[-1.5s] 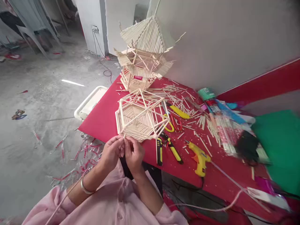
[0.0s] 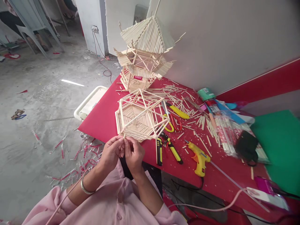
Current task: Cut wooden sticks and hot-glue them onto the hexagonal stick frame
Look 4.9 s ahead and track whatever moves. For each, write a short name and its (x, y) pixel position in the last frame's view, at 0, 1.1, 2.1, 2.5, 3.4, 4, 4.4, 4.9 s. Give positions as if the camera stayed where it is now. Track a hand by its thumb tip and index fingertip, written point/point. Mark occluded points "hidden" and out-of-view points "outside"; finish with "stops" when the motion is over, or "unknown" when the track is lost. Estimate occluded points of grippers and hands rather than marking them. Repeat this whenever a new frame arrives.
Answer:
short wooden stick piece: (124, 137) (124, 137) (124, 136) (124, 137) (124, 137) (129, 151) (143, 153) (142, 150)
left hand: (124, 138)/(124, 141) (124, 138)/(124, 141) (124, 138)/(124, 141) (124, 139)/(124, 141) (124, 139)/(125, 141) (132, 153)/(125, 155) (147, 152)/(141, 164) (146, 148)/(142, 156)
right hand: (126, 141)/(126, 138) (126, 141)/(125, 138) (126, 141)/(126, 138) (127, 141)/(126, 138) (132, 141)/(127, 141) (135, 149)/(131, 157) (170, 165)/(163, 160) (187, 152)/(187, 152)

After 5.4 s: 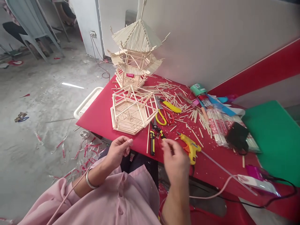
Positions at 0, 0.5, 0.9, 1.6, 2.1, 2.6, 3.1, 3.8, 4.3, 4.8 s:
short wooden stick piece: (130, 141) (125, 138) (117, 128) stops
left hand: (133, 139)/(130, 144) (126, 135)/(126, 140) (116, 128)/(118, 131) (116, 131)/(119, 131) stops
right hand: (164, 142)/(163, 141) (130, 143)/(126, 139) (127, 139)/(122, 135) (121, 133)/(120, 131) (118, 132)/(120, 131) stops

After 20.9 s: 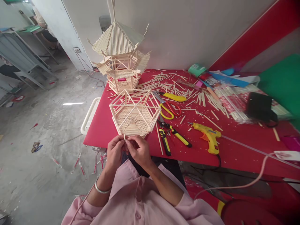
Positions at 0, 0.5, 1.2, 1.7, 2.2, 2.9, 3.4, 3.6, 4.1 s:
short wooden stick piece: (124, 137) (124, 137) (124, 137) (125, 137) (130, 145) (146, 148) (141, 144) (139, 142) (138, 142)
yellow hot glue gun: (209, 136) (209, 136) (209, 136) (209, 136) (209, 136) (215, 137) (232, 136) (235, 139) (178, 151)
left hand: (126, 140)/(127, 139) (127, 140)/(128, 139) (126, 140)/(127, 139) (126, 140)/(127, 139) (131, 146)/(132, 145) (150, 146)/(146, 149) (142, 142)/(141, 145) (140, 140)/(140, 143) (140, 139)/(139, 142)
right hand: (128, 141)/(127, 141) (128, 141)/(127, 141) (128, 141)/(127, 141) (128, 141)/(127, 141) (133, 147)/(130, 146) (213, 142)/(215, 138) (216, 142)/(225, 138) (213, 144)/(228, 143) (166, 150)/(179, 140)

